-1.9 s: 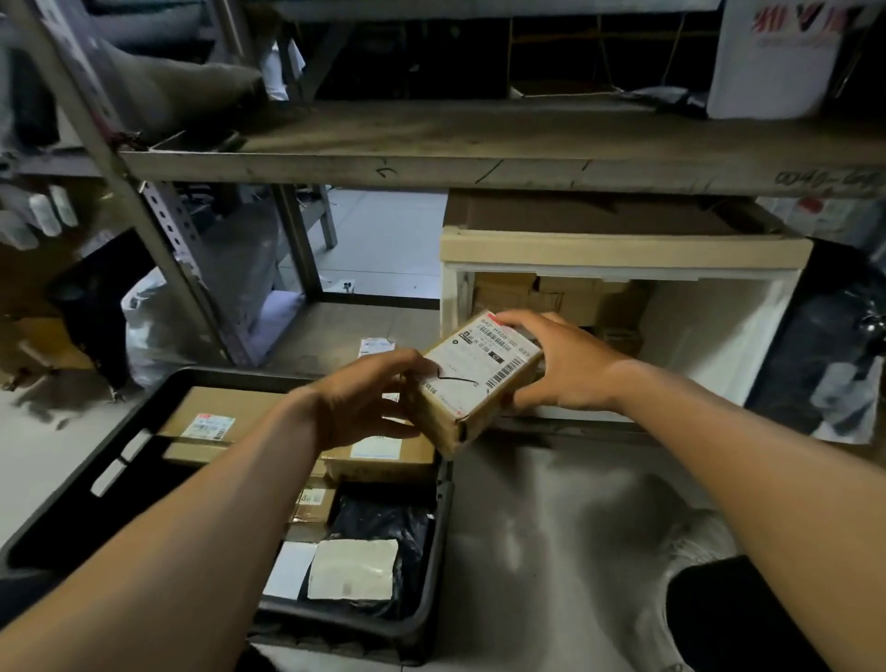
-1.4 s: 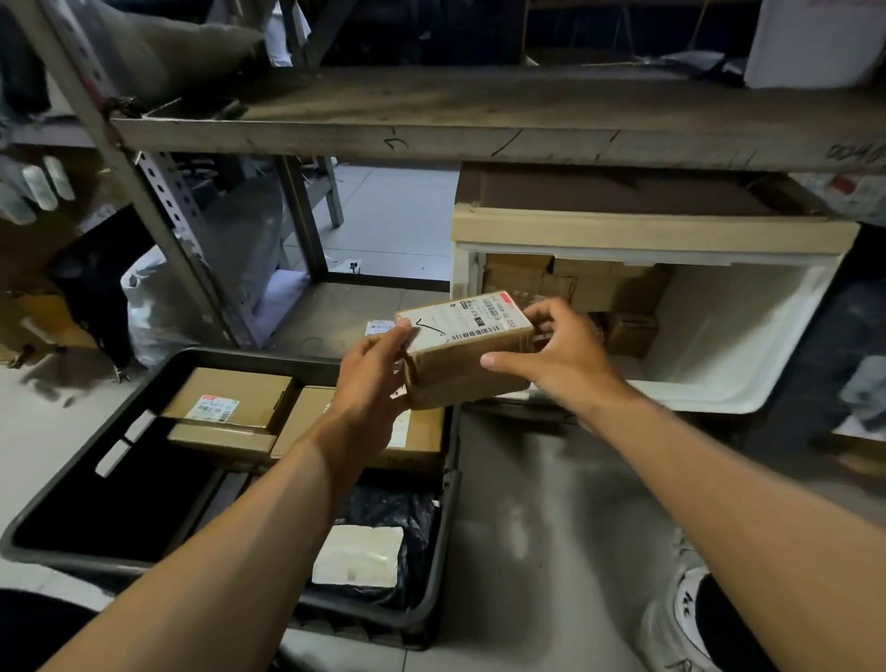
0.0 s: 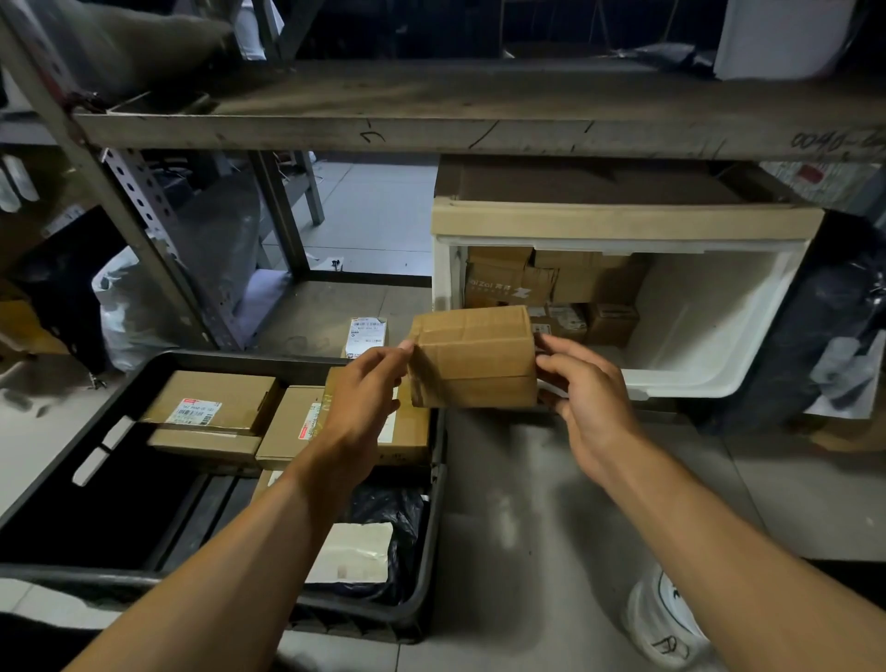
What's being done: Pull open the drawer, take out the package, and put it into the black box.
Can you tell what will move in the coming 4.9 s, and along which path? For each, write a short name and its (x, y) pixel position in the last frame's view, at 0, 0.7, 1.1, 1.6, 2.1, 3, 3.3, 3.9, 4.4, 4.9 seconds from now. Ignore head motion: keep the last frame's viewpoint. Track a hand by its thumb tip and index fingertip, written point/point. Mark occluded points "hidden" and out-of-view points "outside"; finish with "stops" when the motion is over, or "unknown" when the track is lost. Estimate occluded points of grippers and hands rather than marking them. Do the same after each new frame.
small cardboard package with check-marked label: (473, 358) (466, 367) (472, 371) (488, 373) (476, 383) (490, 384) (481, 357) (448, 386) (353, 386) (247, 420)
left hand: (405, 341)/(414, 349) (386, 339)/(420, 348) (420, 355)/(421, 366) (459, 379)/(457, 376) (451, 343)/(449, 358) (437, 356)/(450, 378) (432, 361)/(450, 368) (414, 355)/(423, 363) (350, 395)/(353, 398) (247, 435)/(259, 445)
right hand: (536, 359)/(534, 330) (537, 370)/(525, 350) (527, 362)/(523, 343) (531, 324)/(544, 327) (485, 366)/(479, 355) (547, 312)/(539, 338) (487, 338)/(541, 319) (474, 364)/(462, 368) (406, 364)/(420, 364) (316, 390)/(314, 390)

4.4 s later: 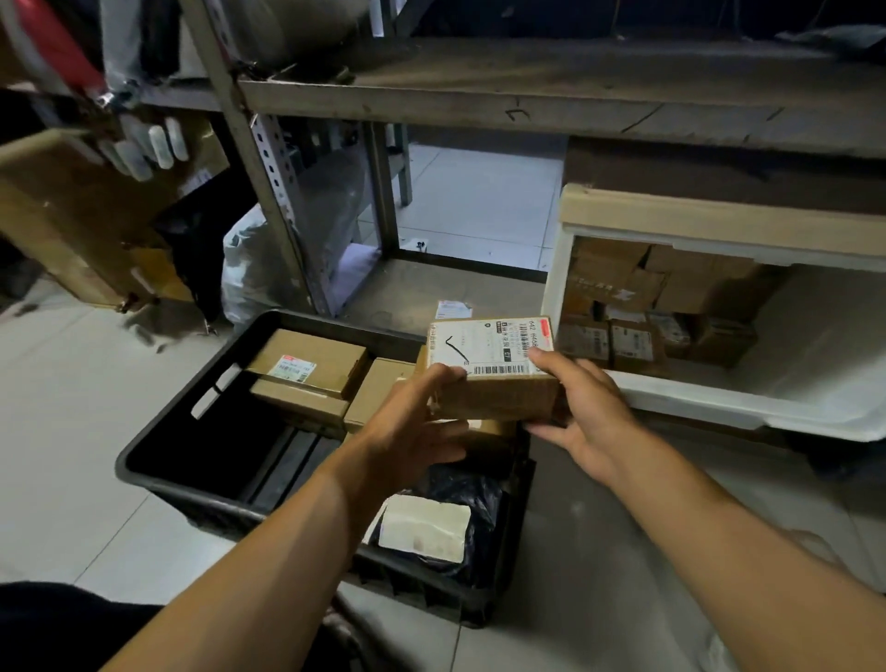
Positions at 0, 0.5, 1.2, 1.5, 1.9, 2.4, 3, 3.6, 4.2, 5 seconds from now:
small cardboard package with check-marked label: (491, 366) (403, 385) (293, 430) (319, 450) (344, 492) (351, 507) (372, 511) (354, 500) (326, 484) (326, 484)
left hand: (469, 375)/(460, 378) (358, 398)/(363, 408) (248, 425)/(243, 433) (280, 429)/(272, 443) (310, 471)/(298, 474) (314, 493)/(314, 466) (346, 491)/(340, 492) (348, 482)/(334, 448) (559, 450)/(553, 374) (659, 349)/(645, 336)
right hand: (525, 352)/(534, 355) (425, 365)/(421, 365) (297, 406)/(316, 411) (320, 438)/(345, 431) (342, 492)/(360, 469) (358, 499)/(370, 489) (381, 500)/(395, 484) (417, 476)/(428, 437) (611, 446)/(636, 381) (687, 361)/(707, 342)

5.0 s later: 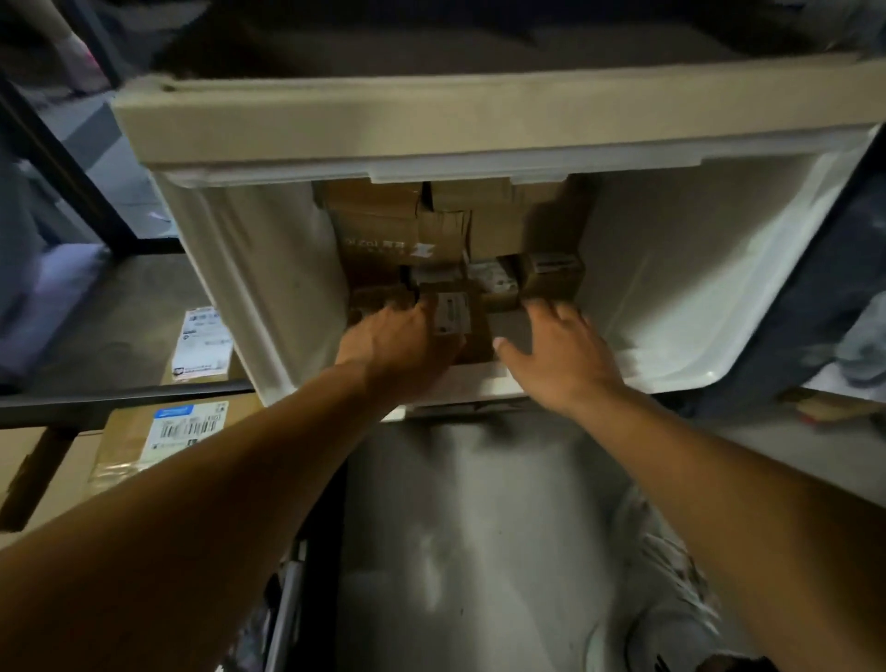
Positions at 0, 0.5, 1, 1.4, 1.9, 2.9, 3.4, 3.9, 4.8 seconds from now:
cardboard package with scribbled label: (400, 240) (407, 244) (387, 218) (405, 337) (273, 656) outside outside outside outside
left hand: (458, 329)/(444, 310) (377, 199)/(336, 173) (377, 187)/(338, 175) (401, 316)/(353, 310) (223, 557)/(213, 526) outside outside/(16, 490) outside/(35, 494) outside/(1, 498)
right hand: (496, 337)/(520, 300) (437, 247)/(459, 211) (406, 221)/(420, 183) (444, 309)/(466, 329) (428, 428)/(513, 335) (401, 487)/(331, 489) (447, 501)/(377, 494) (432, 481)/(353, 479) (365, 490)/(328, 550)

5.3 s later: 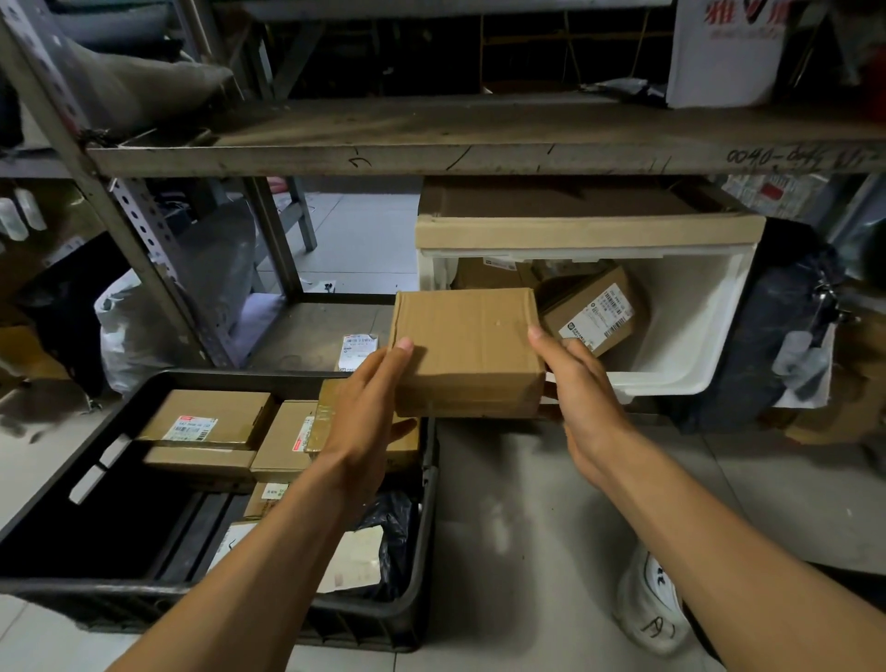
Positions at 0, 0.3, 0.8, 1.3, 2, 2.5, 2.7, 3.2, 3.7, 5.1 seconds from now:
cardboard package with scribbled label: (467, 352) (460, 365) (455, 360) (471, 342) (444, 353) (436, 356) (437, 353) (466, 358) (469, 362) (459, 364)
left hand: (412, 341)/(427, 346) (414, 337)/(421, 345) (432, 338)/(437, 346) (456, 339)/(458, 337) (406, 346)/(402, 349) (419, 340)/(421, 344) (433, 352)/(419, 345) (440, 348)/(445, 353) (434, 348)/(416, 343) (424, 357)/(413, 378)
right hand: (526, 322)/(526, 352) (506, 338)/(514, 326) (517, 325)/(509, 339) (485, 343)/(501, 332) (508, 326)/(505, 336) (472, 366)/(494, 340) (469, 362)/(492, 343) (497, 344)/(498, 343) (503, 339)/(520, 343) (502, 356)/(509, 336)

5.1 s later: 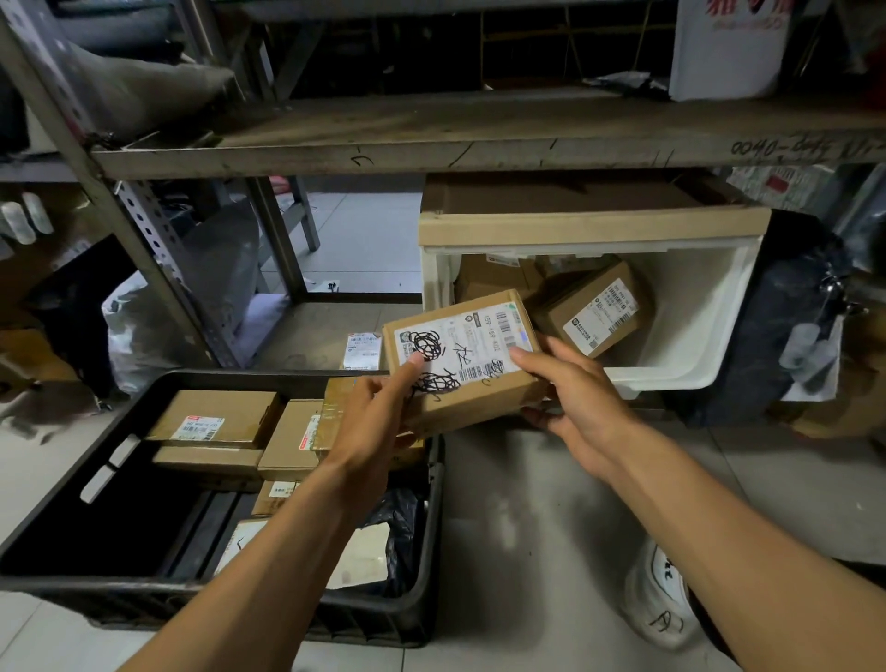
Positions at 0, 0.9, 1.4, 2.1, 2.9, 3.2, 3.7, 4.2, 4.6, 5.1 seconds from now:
cardboard package with scribbled label: (464, 360) (373, 405) (236, 464) (206, 493) (237, 525) (238, 522) (247, 525) (238, 512) (213, 508) (213, 508)
left hand: (429, 354)/(418, 375) (321, 408)/(328, 426) (159, 475)/(164, 470) (145, 489)/(141, 488) (186, 545)/(189, 519) (195, 549)/(195, 520) (206, 547)/(199, 517) (214, 536)/(209, 516) (306, 476)/(297, 409) (546, 421)/(529, 355)
right hand: (507, 352)/(513, 332) (379, 367)/(393, 359) (217, 446)/(237, 430) (186, 485)/(205, 474) (198, 518)/(238, 489) (216, 512)/(223, 486) (260, 580)/(242, 516) (284, 543)/(283, 485) (361, 466)/(371, 402) (567, 411)/(586, 354)

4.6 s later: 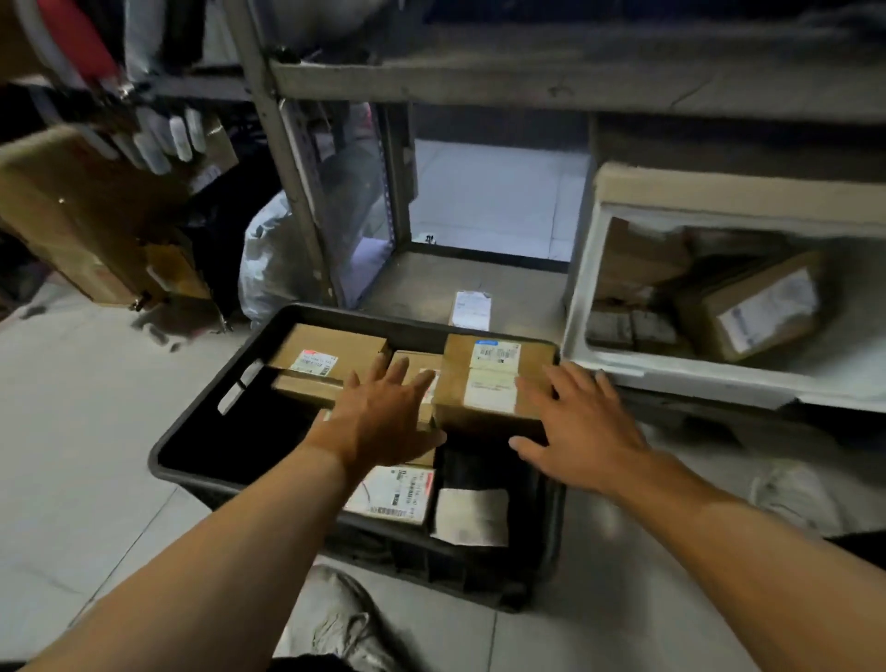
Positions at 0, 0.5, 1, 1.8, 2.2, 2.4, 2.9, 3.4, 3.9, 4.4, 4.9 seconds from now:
larger creased cardboard package with white label: (761, 308) (761, 308) (766, 301) (784, 300) (745, 321) (720, 334) (680, 330) (677, 325) (660, 346) (655, 351) (659, 339)
left hand: (445, 431)/(435, 362) (731, 423)/(709, 344) (739, 348)/(723, 324) (751, 296)/(748, 288) (692, 299)/(674, 283) (658, 305)/(651, 284) (570, 302)/(590, 308) (562, 340)/(583, 312) (550, 343)/(562, 327) (561, 310)/(568, 321) (540, 320)/(570, 339)
right hand: (506, 433)/(514, 367) (760, 416)/(786, 353) (753, 322)/(782, 279) (822, 278)/(826, 287) (833, 316)/(828, 310) (830, 316)/(801, 305) (842, 344)/(802, 284) (813, 346)/(798, 320) (791, 340)/(772, 322) (785, 368)/(750, 339) (780, 364)/(761, 333)

